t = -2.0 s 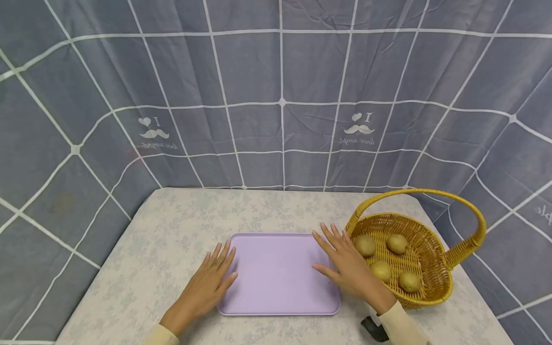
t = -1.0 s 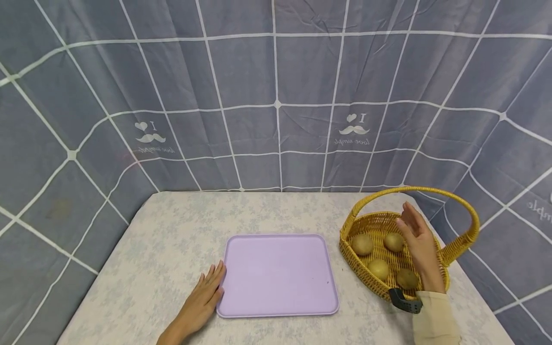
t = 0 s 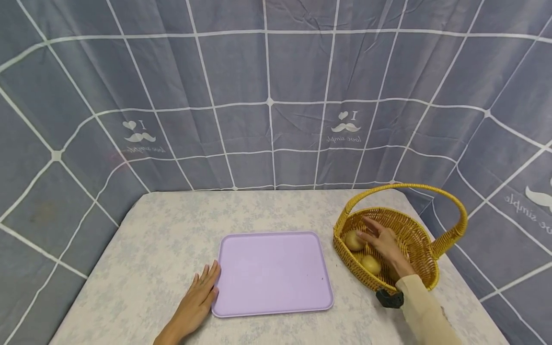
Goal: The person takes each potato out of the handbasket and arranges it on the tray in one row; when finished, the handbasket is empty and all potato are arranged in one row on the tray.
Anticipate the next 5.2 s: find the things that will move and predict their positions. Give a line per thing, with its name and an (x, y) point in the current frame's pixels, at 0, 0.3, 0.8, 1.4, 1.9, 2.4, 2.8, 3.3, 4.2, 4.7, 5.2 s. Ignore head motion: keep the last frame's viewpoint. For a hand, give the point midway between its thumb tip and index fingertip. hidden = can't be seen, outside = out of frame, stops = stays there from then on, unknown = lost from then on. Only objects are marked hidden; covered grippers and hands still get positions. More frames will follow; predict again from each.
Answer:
large brownish-yellow potato: (354, 241) (354, 241) (356, 241) (367, 230) (385, 219) (291, 218) (250, 243) (237, 260) (235, 265) stops
right hand: (359, 224) (353, 230) (352, 234) (367, 224) (390, 217) (291, 214) (246, 238) (231, 255) (229, 256) (311, 225) (388, 207)

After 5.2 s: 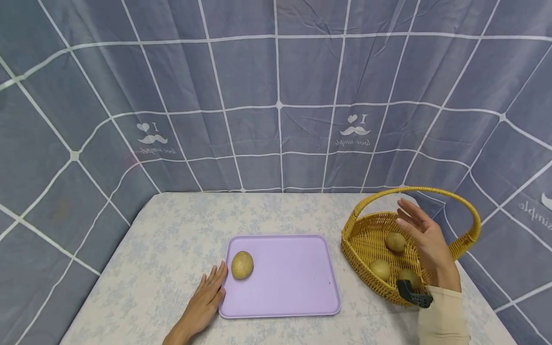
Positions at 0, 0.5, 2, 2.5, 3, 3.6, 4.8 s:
round yellow potato with dark spot: (396, 242) (396, 242) (396, 243) (397, 240) (404, 228) (360, 220) (268, 262)
right hand: (398, 211) (408, 219) (394, 238) (395, 235) (407, 226) (363, 219) (264, 261)

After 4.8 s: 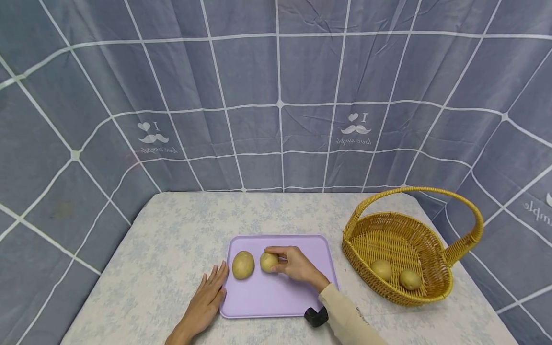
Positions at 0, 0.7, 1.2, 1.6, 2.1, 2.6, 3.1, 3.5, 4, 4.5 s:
right hand: (265, 261) (263, 262) (262, 262) (262, 261) (312, 231) (394, 226) (383, 237) (373, 254) (374, 263) (376, 265)

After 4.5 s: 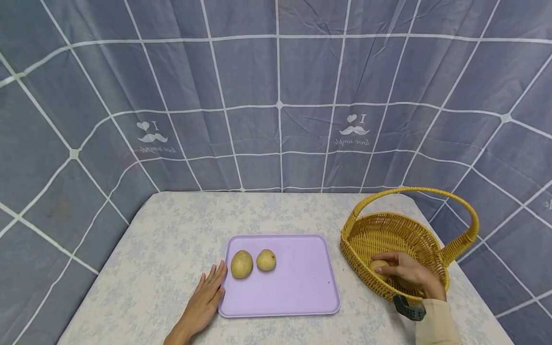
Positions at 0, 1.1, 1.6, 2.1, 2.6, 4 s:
oval yellow potato: (379, 269) (315, 242) (294, 262) (292, 262) stops
right hand: (373, 264) (312, 239) (289, 258) (286, 259) (283, 258) (409, 246)

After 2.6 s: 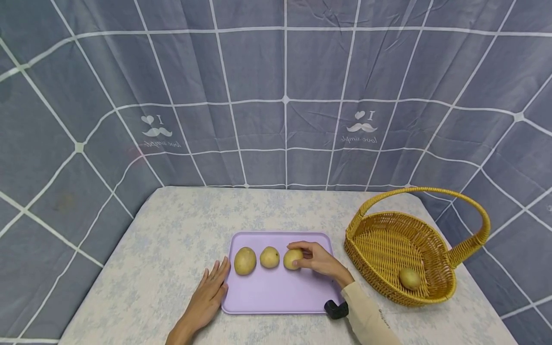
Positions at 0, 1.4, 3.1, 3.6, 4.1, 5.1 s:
small yellow potato: hidden (410, 280) (402, 251) (380, 228) (326, 239) hidden
right hand: (287, 256) (416, 247) (401, 250) (381, 229) (326, 240) unknown

